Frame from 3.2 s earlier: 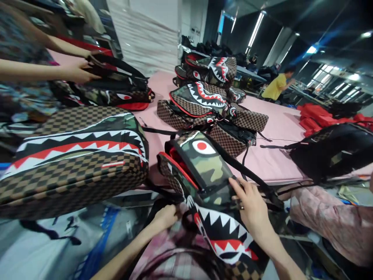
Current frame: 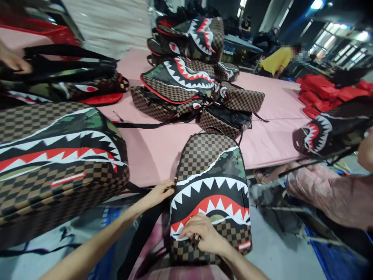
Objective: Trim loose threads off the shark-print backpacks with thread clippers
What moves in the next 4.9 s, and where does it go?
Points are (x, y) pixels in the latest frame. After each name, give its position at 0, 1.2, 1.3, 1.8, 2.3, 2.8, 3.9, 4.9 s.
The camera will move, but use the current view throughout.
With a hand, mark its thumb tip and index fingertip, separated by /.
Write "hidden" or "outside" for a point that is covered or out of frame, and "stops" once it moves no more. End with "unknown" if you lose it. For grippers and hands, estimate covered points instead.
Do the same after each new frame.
shark-print checkered backpack: (210, 198) (195, 198) (195, 198) (194, 200) (196, 200) (151, 222) (166, 228) (184, 193)
black thread clippers: (195, 240) (176, 249) (176, 250) (176, 248) (176, 250) (277, 260) outside outside
left hand: (177, 184)/(173, 187) (156, 135)/(158, 138) (160, 137)/(162, 138) (161, 140)/(163, 142) (154, 181)/(154, 189) (179, 188)/(157, 201) (175, 236)/(171, 227) outside
right hand: (185, 236)/(177, 244) (170, 246)/(159, 253) (169, 248)/(159, 253) (173, 248)/(159, 253) (174, 249)/(159, 253) (245, 241)/(222, 235) (192, 270)/(182, 274) outside

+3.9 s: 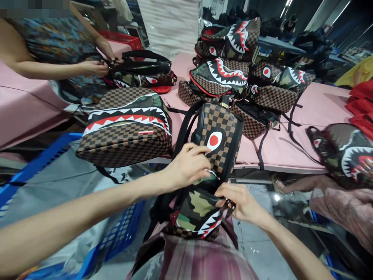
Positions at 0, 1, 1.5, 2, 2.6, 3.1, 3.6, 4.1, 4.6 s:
shark-print checkered backpack: (207, 170) (218, 154) stops
black thread clippers: (228, 208) (222, 217) (212, 199) (205, 204) (203, 204) (202, 200) (205, 196) (203, 200) (201, 201)
left hand: (213, 175)/(209, 171) (190, 200)/(195, 204) (187, 206)/(197, 205) (187, 207)/(195, 211) (193, 206)/(197, 210) stops
right hand: (221, 200)/(215, 200) (216, 208)/(207, 204) (217, 199)/(213, 194) (209, 197)/(207, 201) (208, 198)/(206, 201) (209, 197)/(205, 197) (208, 197)/(208, 191) (208, 197)/(207, 198) (206, 196)/(204, 199)

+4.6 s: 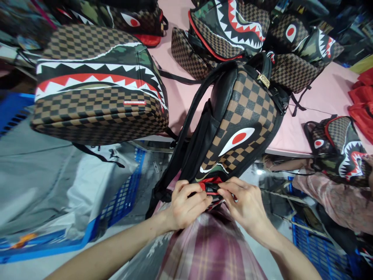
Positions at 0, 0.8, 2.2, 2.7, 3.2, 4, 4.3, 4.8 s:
shark-print checkered backpack: (234, 142) (233, 142) (229, 158) (218, 164) (224, 167) (233, 158) (231, 152) (229, 146)
black thread clippers: (214, 192) (214, 189) (221, 187) (229, 175) (239, 161) (258, 179) (244, 209) (242, 218)
right hand: (221, 189)/(217, 190) (220, 189)/(217, 188) (218, 184)/(203, 184) (258, 161)/(254, 162) (247, 157)/(233, 159) (252, 174)/(244, 166) (247, 185)/(242, 190) (244, 195)/(239, 199)

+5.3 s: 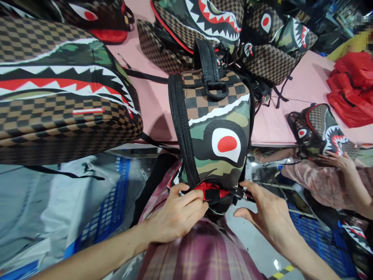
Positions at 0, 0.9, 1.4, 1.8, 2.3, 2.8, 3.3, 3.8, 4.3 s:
black thread clippers: (240, 193) (228, 196) (230, 197) (227, 196) (225, 196) (222, 197) (220, 191) (220, 198) (220, 198)
left hand: (203, 208)/(207, 206) (206, 212)/(210, 213) (206, 213)/(212, 211) (204, 214)/(210, 211) (206, 214)/(210, 213) (204, 216)/(210, 212) (205, 215)/(210, 212) stops
right hand: (239, 203)/(239, 191) (234, 198)/(235, 203) (236, 199)/(237, 201) (233, 197)/(235, 205) (232, 197)/(234, 205) (228, 201)/(228, 206) (226, 197)/(223, 195) (224, 201)/(223, 201) (228, 202)/(226, 198)

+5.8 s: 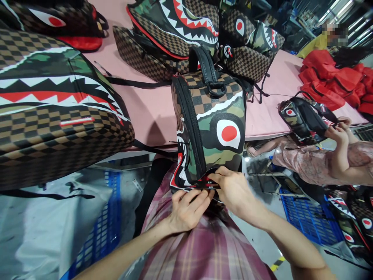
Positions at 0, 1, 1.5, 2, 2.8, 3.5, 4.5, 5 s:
shark-print checkered backpack: (210, 138) (198, 143) (187, 144) (192, 147) (198, 149) (199, 149) (200, 144) (203, 155)
black thread clippers: (205, 186) (253, 176) (207, 209) (211, 211) (216, 198) (232, 161) (242, 142) (245, 135)
left hand: (204, 200)/(211, 197) (192, 190)/(203, 184) (187, 178)/(189, 185) unknown
right hand: (219, 183)/(211, 182) (243, 169)/(234, 165) (212, 188)/(203, 190) (217, 188)/(206, 189) (222, 181)/(209, 183) (229, 164)/(229, 153) (211, 165)/(210, 170) (235, 136)/(234, 127)

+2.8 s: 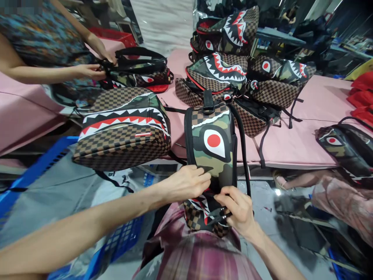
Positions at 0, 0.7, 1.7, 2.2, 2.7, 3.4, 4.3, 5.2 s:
shark-print checkered backpack: (211, 165) (211, 165) (214, 161) (214, 171) (242, 130) (228, 118) stops
black thread clippers: (219, 217) (238, 182) (252, 165) (258, 159) (262, 157) (284, 144) (261, 90) (261, 91)
left hand: (207, 183)/(203, 185) (199, 190)/(202, 188) (201, 192)/(205, 192) (212, 120)/(212, 123) (219, 120)/(221, 127) (221, 78)/(224, 77) (222, 80)/(216, 83) unknown
right hand: (228, 201)/(215, 199) (235, 184)/(236, 173) (219, 182)/(218, 187) (247, 159)/(248, 150) (250, 148)/(245, 147) (271, 134)/(266, 137) (270, 92)/(266, 93) (268, 93)/(267, 92)

